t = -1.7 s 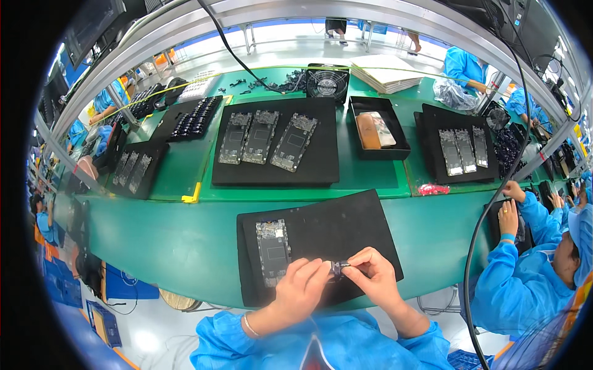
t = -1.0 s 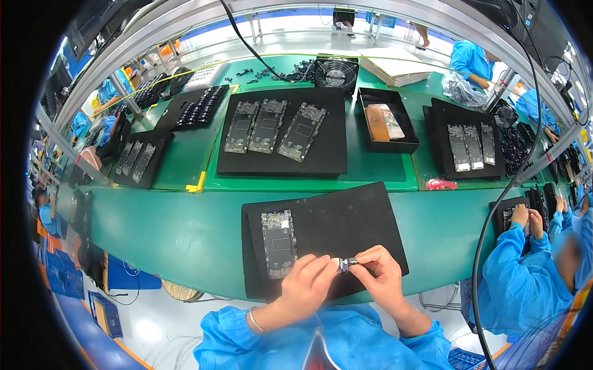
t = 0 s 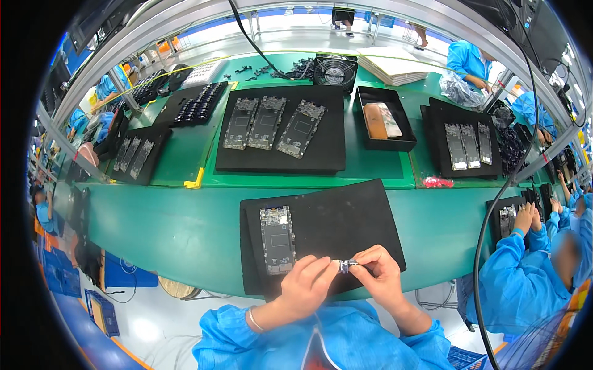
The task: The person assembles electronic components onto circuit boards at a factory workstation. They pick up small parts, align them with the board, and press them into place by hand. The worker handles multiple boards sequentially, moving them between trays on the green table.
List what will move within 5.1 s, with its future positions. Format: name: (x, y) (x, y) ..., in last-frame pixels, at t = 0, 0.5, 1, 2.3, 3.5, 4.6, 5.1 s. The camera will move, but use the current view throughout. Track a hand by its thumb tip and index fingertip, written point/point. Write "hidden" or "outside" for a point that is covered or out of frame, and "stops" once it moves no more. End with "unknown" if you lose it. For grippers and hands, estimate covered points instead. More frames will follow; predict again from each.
black foam tray: (322, 234) (322, 234) (322, 234) (322, 234) (319, 242) (435, 225) (447, 235)
phone circuit board: (278, 240) (278, 240) (278, 240) (278, 255) (297, 245) (444, 226) (444, 231)
phone circuit board: (342, 267) (342, 271) (339, 265) (468, 233) stops
right hand: (349, 269)/(357, 262) (349, 272)/(357, 267) (355, 260)/(352, 254) (295, 227)/(293, 226) (399, 229)/(403, 216) (438, 187)/(441, 175) (341, 142)/(347, 150)

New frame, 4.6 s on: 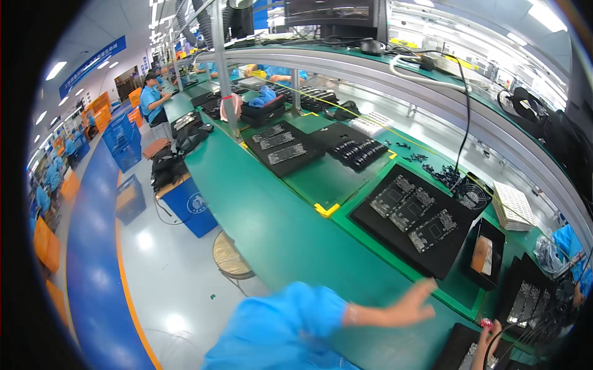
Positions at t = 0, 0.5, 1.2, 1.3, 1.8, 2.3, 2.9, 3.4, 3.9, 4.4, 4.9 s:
black foam tray: (468, 351) (471, 363) stops
black foam tray: (412, 219) (408, 221) (379, 308) (377, 313) (388, 308) stops
phone circuit board: (392, 196) (389, 194) (352, 282) (353, 289) (358, 288) (367, 302) (374, 317) (371, 317) (361, 287) stops
phone circuit board: (411, 209) (405, 210) (373, 304) (370, 312) (395, 299) (395, 299) (395, 299) (395, 299) (388, 303) (399, 321) (401, 326)
phone circuit board: (433, 230) (428, 232) (404, 326) (402, 334) (430, 317) stops
left hand: (429, 312)/(434, 283) (364, 203)/(352, 207) (318, 291)/(309, 292) (319, 295)/(312, 295) (370, 278)/(384, 255) (359, 300)/(372, 283) (355, 315)/(369, 307) (352, 314)/(367, 309) (397, 295)/(410, 272) (386, 321)/(403, 309) (383, 327)/(400, 321)
right hand: (487, 325)/(494, 317) (444, 254)/(441, 262) (416, 347)/(414, 341) (414, 352)/(412, 347) (342, 342)/(356, 322) (378, 299)/(380, 290) (370, 317)/(377, 313) (369, 319)/(375, 315) (417, 305)/(420, 297) (404, 321)/(410, 315) (399, 329)/(407, 326)

